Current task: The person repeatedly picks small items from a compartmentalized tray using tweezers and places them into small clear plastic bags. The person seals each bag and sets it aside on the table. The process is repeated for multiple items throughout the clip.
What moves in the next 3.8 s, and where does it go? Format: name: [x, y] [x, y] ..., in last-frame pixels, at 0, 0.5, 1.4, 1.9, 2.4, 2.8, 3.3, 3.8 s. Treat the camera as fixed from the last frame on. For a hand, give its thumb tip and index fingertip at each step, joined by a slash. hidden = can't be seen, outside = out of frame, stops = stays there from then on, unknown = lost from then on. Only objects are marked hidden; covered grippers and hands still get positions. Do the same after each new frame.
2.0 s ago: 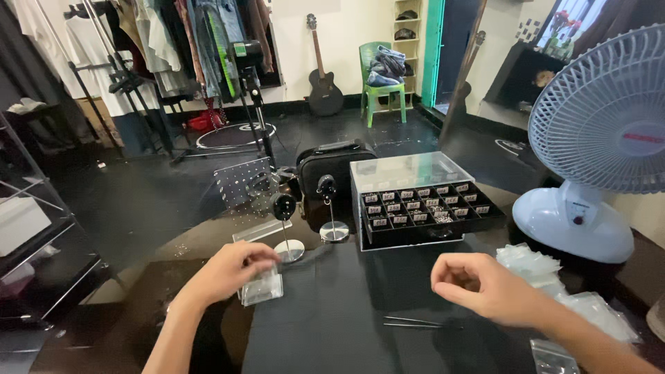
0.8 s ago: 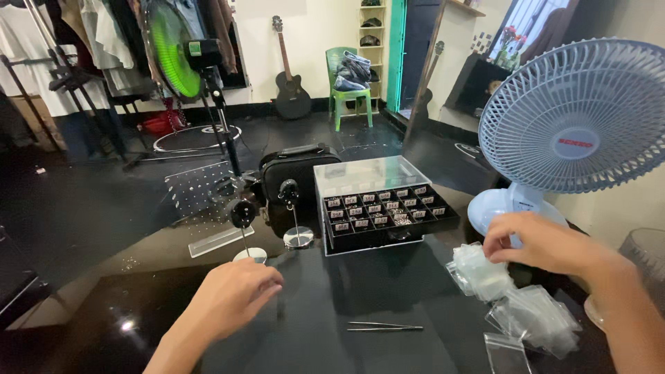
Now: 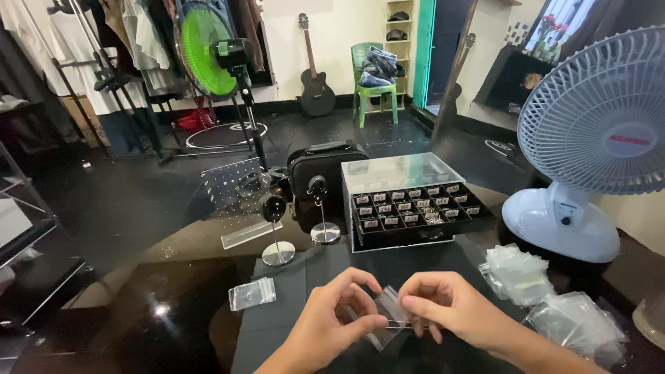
metal tweezers: [403, 325] [403, 325] [403, 325] [403, 325] [403, 325] [410, 327] [433, 273] [464, 206]
small clear zip bag: [382, 317] [385, 343] [387, 358] [384, 328] [383, 329] [366, 298] [355, 285] [363, 294]
left hand: [388, 321]/[378, 297] [390, 317]/[389, 317] [376, 343]/[394, 334] [390, 336]/[396, 300] [396, 330]/[400, 304] [380, 317]/[370, 273] [368, 296]/[360, 261] [375, 304]/[370, 271]
right hand: [400, 301]/[402, 313] [396, 318]/[406, 331] [397, 334]/[404, 343] [397, 323]/[412, 325] [393, 318]/[405, 327] [427, 332]/[433, 325] [448, 282]/[450, 281] [481, 207]/[475, 210]

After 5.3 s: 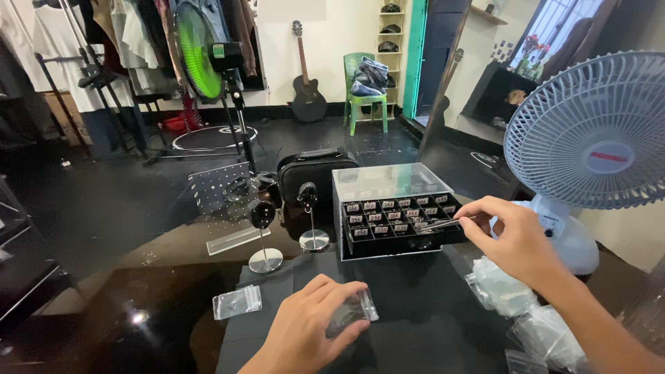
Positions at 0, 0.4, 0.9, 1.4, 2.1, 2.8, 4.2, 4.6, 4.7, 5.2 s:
metal tweezers: [453, 222] [454, 219] [452, 222] [398, 284] [396, 307] [410, 332] stops
small clear zip bag: [355, 311] [356, 311] [352, 307] [349, 308] [335, 301] [370, 331] [386, 326] [385, 325] [384, 325] [268, 286]
left hand: [366, 322]/[364, 287] [367, 323]/[364, 287] [368, 320]/[363, 290] [374, 321]/[366, 291] [347, 291]/[329, 297] [393, 344]/[362, 332] [376, 319]/[373, 323] [371, 312]/[372, 319] [370, 310]/[373, 317] [267, 267]/[275, 267]
right hand: [463, 222]/[459, 227] [466, 218]/[461, 224] [464, 218]/[457, 223] [416, 274]/[409, 283] [406, 304]/[408, 304] [382, 326]/[383, 328] [389, 317]/[390, 324] [391, 312]/[395, 320] [392, 310]/[397, 320] [426, 313]/[438, 322]

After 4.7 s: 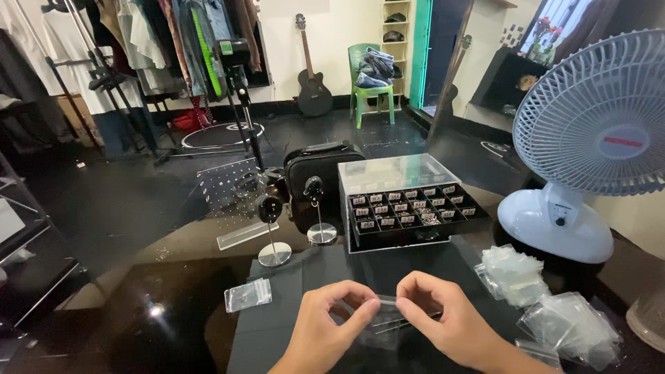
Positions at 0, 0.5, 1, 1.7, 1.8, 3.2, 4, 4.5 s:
small clear zip bag: [383, 317] [269, 278] [245, 293] stops
small clear zip bag: hidden hidden hidden [518, 265] [511, 262] [389, 328] [392, 340] [381, 328]
left hand: [375, 302]/[378, 309] [273, 261]/[281, 261] [248, 274]/[252, 279] [314, 290]/[311, 293] [329, 294]/[326, 296] [385, 321]/[390, 317] [372, 329]/[388, 327] [393, 335]/[392, 310]
right hand: [398, 302]/[403, 311] [432, 305]/[444, 313] [510, 256]/[523, 258] [525, 259]/[533, 262] [513, 257]/[520, 262] [394, 319]/[395, 327] [386, 328]/[386, 338] [389, 323]/[397, 325]

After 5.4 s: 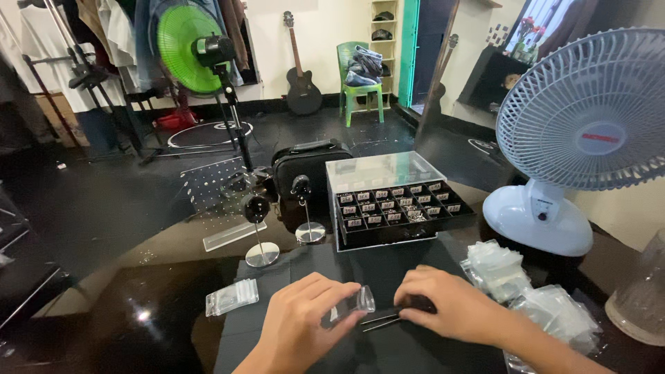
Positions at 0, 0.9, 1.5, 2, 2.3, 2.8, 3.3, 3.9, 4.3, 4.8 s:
metal tweezers: [395, 317] [447, 197] [440, 206] [442, 207] [399, 268] [397, 284] [393, 320] stops
small clear zip bag: [351, 305] [350, 299] [350, 304] [346, 301] [345, 298] [330, 282] [351, 303] [379, 321] [377, 332] [377, 324]
left hand: [366, 310]/[357, 289] [364, 304]/[355, 286] [364, 310]/[358, 289] [360, 306]/[354, 288] [357, 305]/[351, 287] [351, 295]/[339, 282] [373, 319]/[341, 311] [373, 311]/[366, 316] [372, 315]/[371, 320] [376, 316]/[370, 319]
right hand: [402, 315]/[401, 313] [464, 204]/[456, 204] [449, 210]/[447, 210] [458, 210]/[455, 212] [414, 265]/[412, 265] [408, 286]/[407, 287] [387, 303]/[383, 297] [380, 312]/[381, 311] [378, 315]/[384, 321] [383, 311]/[386, 316]

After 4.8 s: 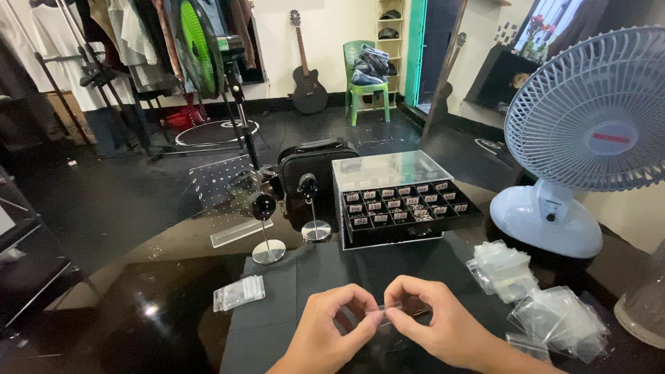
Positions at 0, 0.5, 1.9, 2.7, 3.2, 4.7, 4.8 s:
small clear zip bag: [382, 324] [382, 310] hidden [242, 292] stops
small clear zip bag: hidden hidden [502, 269] [383, 310] [374, 329] [379, 339] [375, 328]
left hand: [381, 316]/[375, 319] [378, 303]/[376, 309] [299, 278]/[299, 276] [376, 320]/[371, 304] [371, 315]/[375, 312] [399, 364]/[390, 327] [391, 343]/[390, 296]
right hand: [389, 311]/[391, 317] [395, 299]/[398, 305] [509, 275]/[518, 265] [394, 310]/[399, 308] [383, 321]/[384, 327] [382, 326]/[389, 331] [386, 323]/[395, 326]

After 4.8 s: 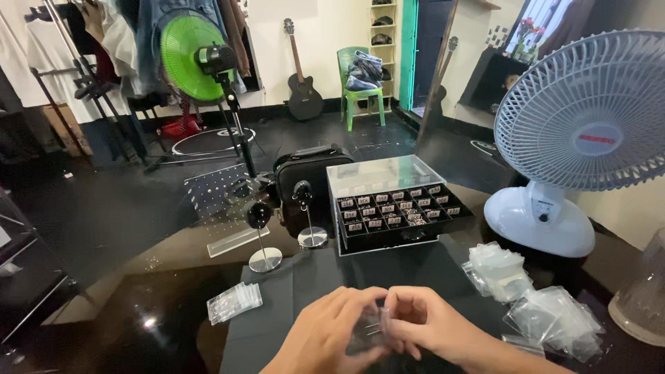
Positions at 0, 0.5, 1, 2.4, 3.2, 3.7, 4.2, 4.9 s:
metal tweezers: [378, 329] [388, 321] [397, 315] [438, 205] [430, 213] [378, 274] [392, 312] hidden
small clear zip bag: [371, 330] [368, 324] [338, 296] [346, 302] [348, 301] [355, 301] [341, 303] [382, 326]
left hand: [387, 345]/[385, 298] [378, 325]/[374, 310] [351, 304]/[347, 279] [357, 310]/[353, 285] [356, 309]/[352, 286] [367, 316]/[358, 290] [348, 291]/[339, 302] [369, 316]/[369, 328]
right hand: [382, 325]/[390, 328] [385, 309]/[389, 324] [407, 316]/[409, 314] [452, 208]/[449, 207] [454, 213]/[445, 213] [406, 273]/[400, 274] [405, 310]/[400, 311] [385, 311]/[391, 316]

